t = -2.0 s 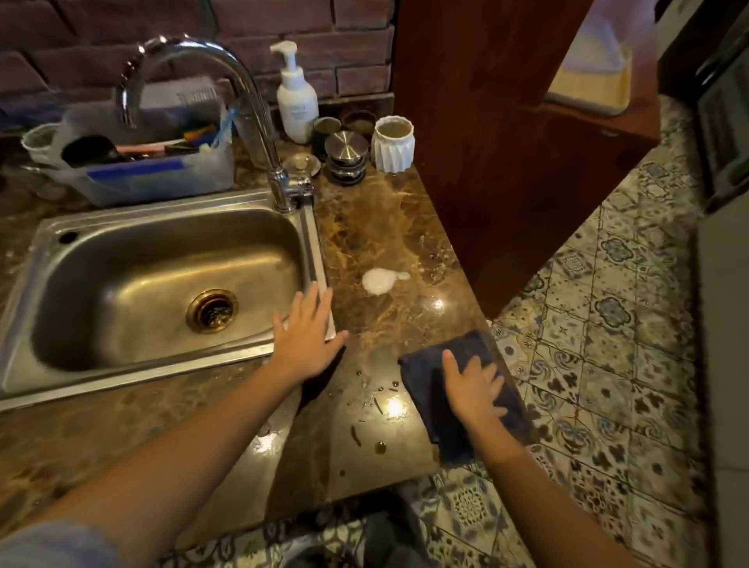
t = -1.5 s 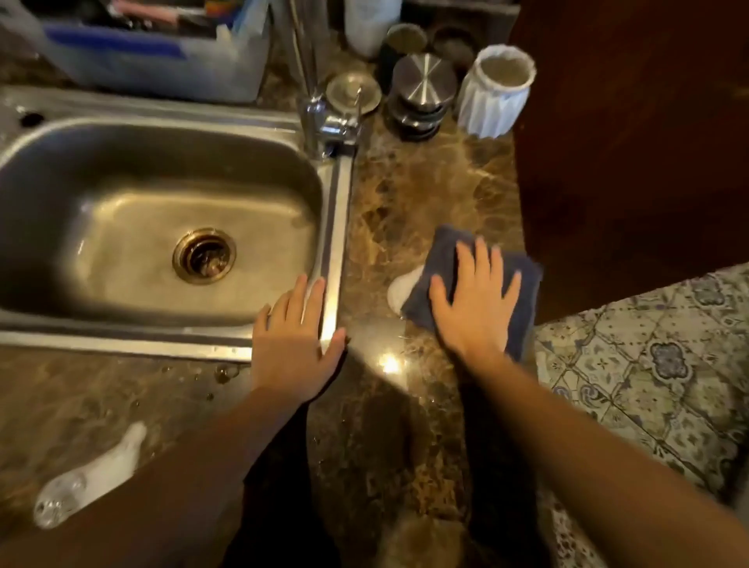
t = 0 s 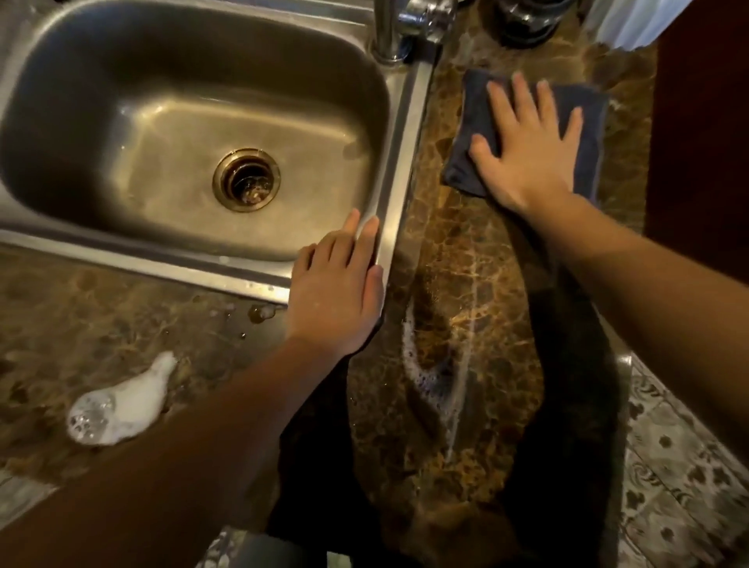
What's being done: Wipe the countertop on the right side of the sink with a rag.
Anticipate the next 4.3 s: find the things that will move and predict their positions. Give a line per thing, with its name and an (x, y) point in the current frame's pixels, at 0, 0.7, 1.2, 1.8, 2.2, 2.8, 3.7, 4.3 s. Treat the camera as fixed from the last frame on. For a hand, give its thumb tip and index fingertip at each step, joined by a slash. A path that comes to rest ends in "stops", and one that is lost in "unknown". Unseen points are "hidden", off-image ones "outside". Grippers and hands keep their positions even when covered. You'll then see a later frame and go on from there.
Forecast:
dark blue rag: (527, 143) (523, 415) (562, 138) (512, 481) (575, 247) (581, 357) (514, 237) (535, 264)
left hand: (374, 264)/(368, 223) (387, 288)/(370, 231) (384, 271)/(375, 222) (389, 283)/(374, 226) (391, 281)/(372, 222) (392, 282)/(377, 220) (383, 277)/(368, 225) (380, 272)/(374, 228)
right hand: (478, 137)/(499, 88) (475, 470)/(452, 386) (500, 132)/(541, 82) (465, 530)/(442, 450) (537, 274)/(539, 206) (539, 368)/(561, 302) (457, 222)/(499, 176) (483, 280)/(492, 221)

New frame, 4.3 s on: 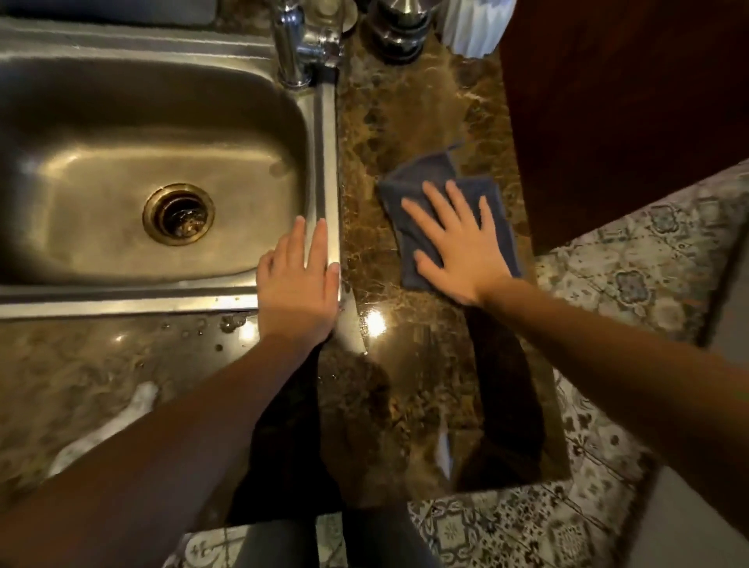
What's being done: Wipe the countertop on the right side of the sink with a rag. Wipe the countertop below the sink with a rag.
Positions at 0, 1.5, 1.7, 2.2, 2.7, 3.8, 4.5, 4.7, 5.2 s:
dark blue rag: (449, 228) (399, 166) (457, 302) (387, 442) (405, 221) (319, 452) (253, 416) (246, 473) (191, 408)
left hand: (331, 263)/(315, 229) (331, 264)/(318, 226) (332, 266)/(318, 226) (332, 260)/(317, 221) (324, 262)/(312, 227) (161, 307)/(177, 263) (18, 379)/(28, 322) stops
right hand: (415, 251)/(409, 203) (359, 188)/(352, 144) (417, 328)/(406, 272) (314, 446)/(360, 390) (361, 219)/(372, 179) (261, 464)/(274, 399) (202, 398)/(227, 336) (208, 521)/(186, 452) (135, 405)/(153, 341)

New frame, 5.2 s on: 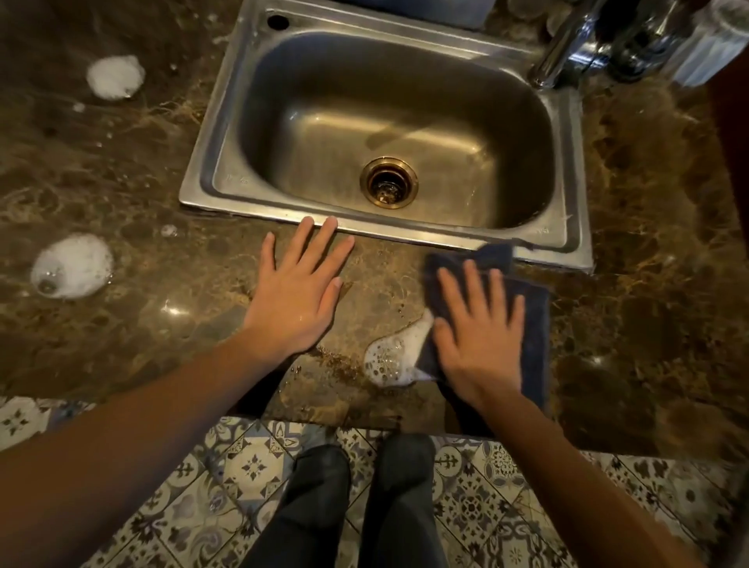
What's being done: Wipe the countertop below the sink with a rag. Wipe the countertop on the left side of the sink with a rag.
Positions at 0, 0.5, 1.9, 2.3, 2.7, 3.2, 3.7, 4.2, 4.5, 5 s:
dark blue rag: (487, 328) (591, 359) (477, 362) (443, 348) (447, 355) (538, 379) (417, 370) (402, 368) (360, 353) (334, 342)
left hand: (335, 276)/(344, 238) (334, 275)/(344, 236) (335, 274)/(345, 236) (336, 273)/(344, 235) (336, 274)/(346, 237) (336, 275)/(346, 237) (302, 248)/(309, 216) (262, 316)/(226, 274) (225, 294)/(203, 266) (350, 298)/(286, 298)
right hand: (438, 317)/(444, 269) (547, 364)/(535, 314) (501, 332)/(494, 317) (442, 292)/(428, 257) (415, 370)/(394, 308) (495, 397)/(484, 336) (367, 363)/(397, 316) (384, 400)/(373, 329) (334, 393)/(325, 313) (357, 244)/(337, 196)

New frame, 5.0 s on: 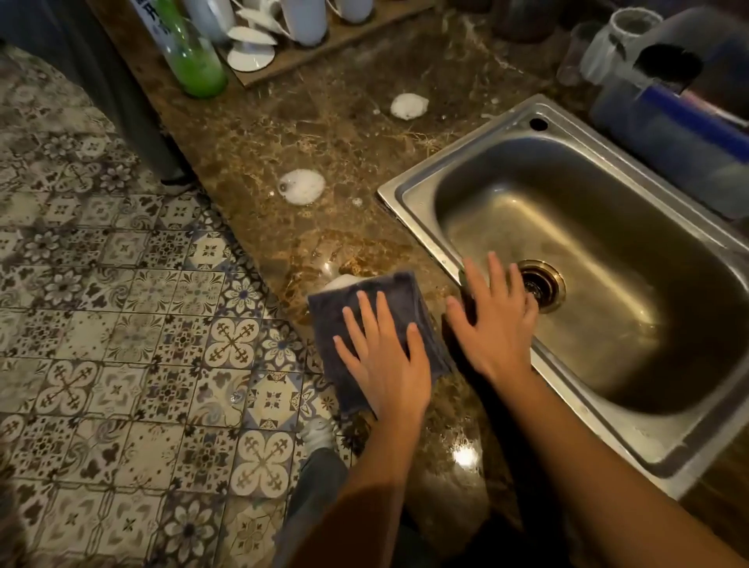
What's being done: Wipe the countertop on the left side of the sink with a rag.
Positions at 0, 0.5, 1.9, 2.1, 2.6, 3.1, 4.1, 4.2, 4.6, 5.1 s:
dark blue rag: (378, 340) (348, 291) (347, 255) (362, 288) (465, 439) (385, 314) (514, 509) (513, 511) (422, 428) (327, 315)
left hand: (412, 321)/(377, 289) (389, 278)/(348, 248) (390, 245)/(372, 216) (405, 290)/(398, 251) (517, 457)/(491, 392) (436, 297)/(401, 258) outside/(576, 500) outside/(575, 495) (476, 472)/(479, 403) (360, 298)/(322, 271)
right hand: (451, 294)/(467, 255) (435, 288)/(460, 250) (455, 275)/(467, 255) (456, 272)/(465, 253) (500, 256)/(466, 271) (537, 335)/(519, 331) (538, 338)/(519, 326) (526, 344)/(520, 315) (499, 317)/(503, 277) (403, 216)/(433, 211)

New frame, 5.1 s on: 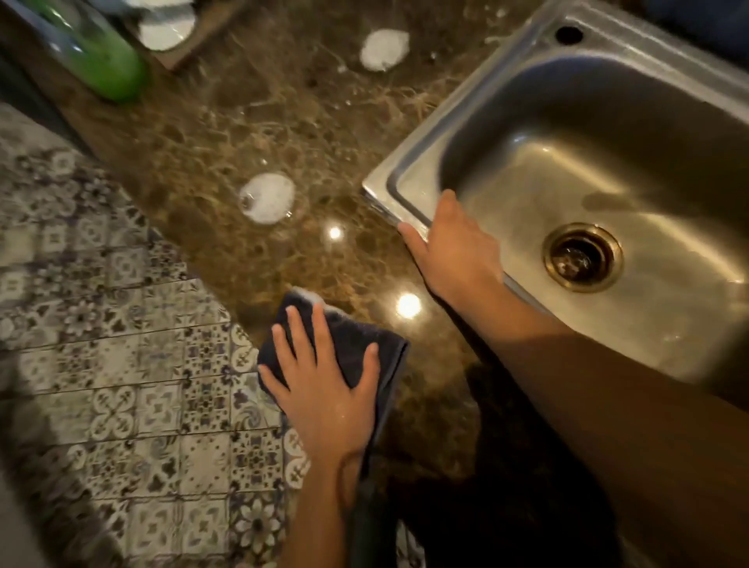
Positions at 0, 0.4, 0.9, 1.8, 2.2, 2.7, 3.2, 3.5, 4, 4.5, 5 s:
dark blue rag: (334, 369) (262, 293) (229, 211) (200, 209) (230, 132) (297, 49) (195, 139) (204, 127) (334, 0) outside (223, 129)
left hand: (369, 343)/(317, 309) (294, 258)/(235, 238) (278, 200)/(253, 151) (225, 177)/(226, 167) (264, 114)/(265, 87) (325, 46)/(351, 20) (216, 176)/(250, 145) (246, 139)/(274, 118) (377, 5)/outside (384, 11)/outside (248, 153)/(271, 126)
right hand: (406, 219)/(443, 199) (404, 221)/(444, 195) (389, 162)/(443, 192) (391, 155)/(448, 167) (393, 160)/(455, 166) (396, 164)/(445, 177) (414, 139)/(452, 179) (416, 143)/(451, 180) (419, 144)/(442, 169) (414, 138)/(434, 164) (416, 137)/(445, 169)

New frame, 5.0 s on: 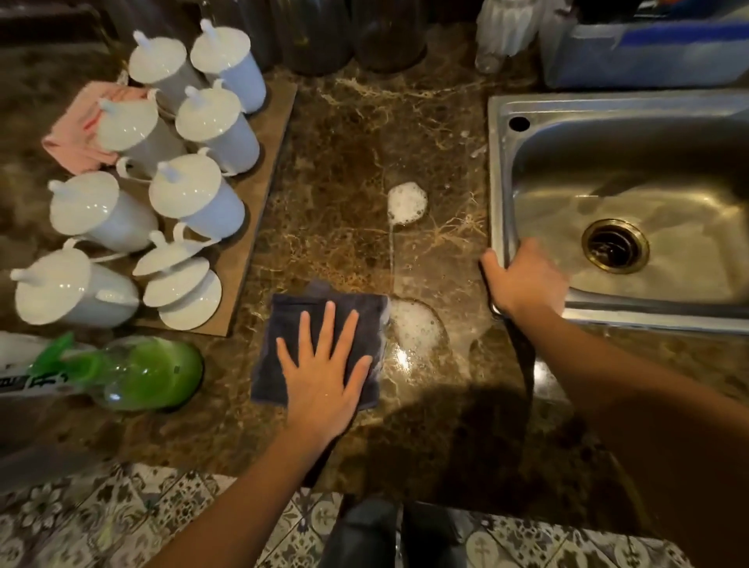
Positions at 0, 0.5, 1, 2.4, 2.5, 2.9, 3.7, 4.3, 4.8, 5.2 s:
dark blue rag: (321, 349) (325, 217) (350, 147) (374, 142) (383, 132) (388, 214) (354, 287) (411, 121) (415, 286) (379, 349)
left hand: (366, 353)/(353, 315) (368, 216)/(353, 186) (385, 159)/(385, 132) (405, 145)/(410, 116) (414, 139)/(424, 112) (420, 234)/(430, 203) (390, 274)/(374, 250) (439, 129)/(451, 103) (443, 318)/(459, 281) (419, 343)/(412, 317)
right hand: (491, 246)/(520, 254) (491, 245)/(514, 252) (487, 245)/(507, 255) (490, 242)/(506, 253) (491, 242)/(508, 254) (487, 244)/(506, 254) (492, 242)/(515, 255) (491, 239)/(506, 254) (506, 238)/(515, 254) (487, 260)/(520, 244)

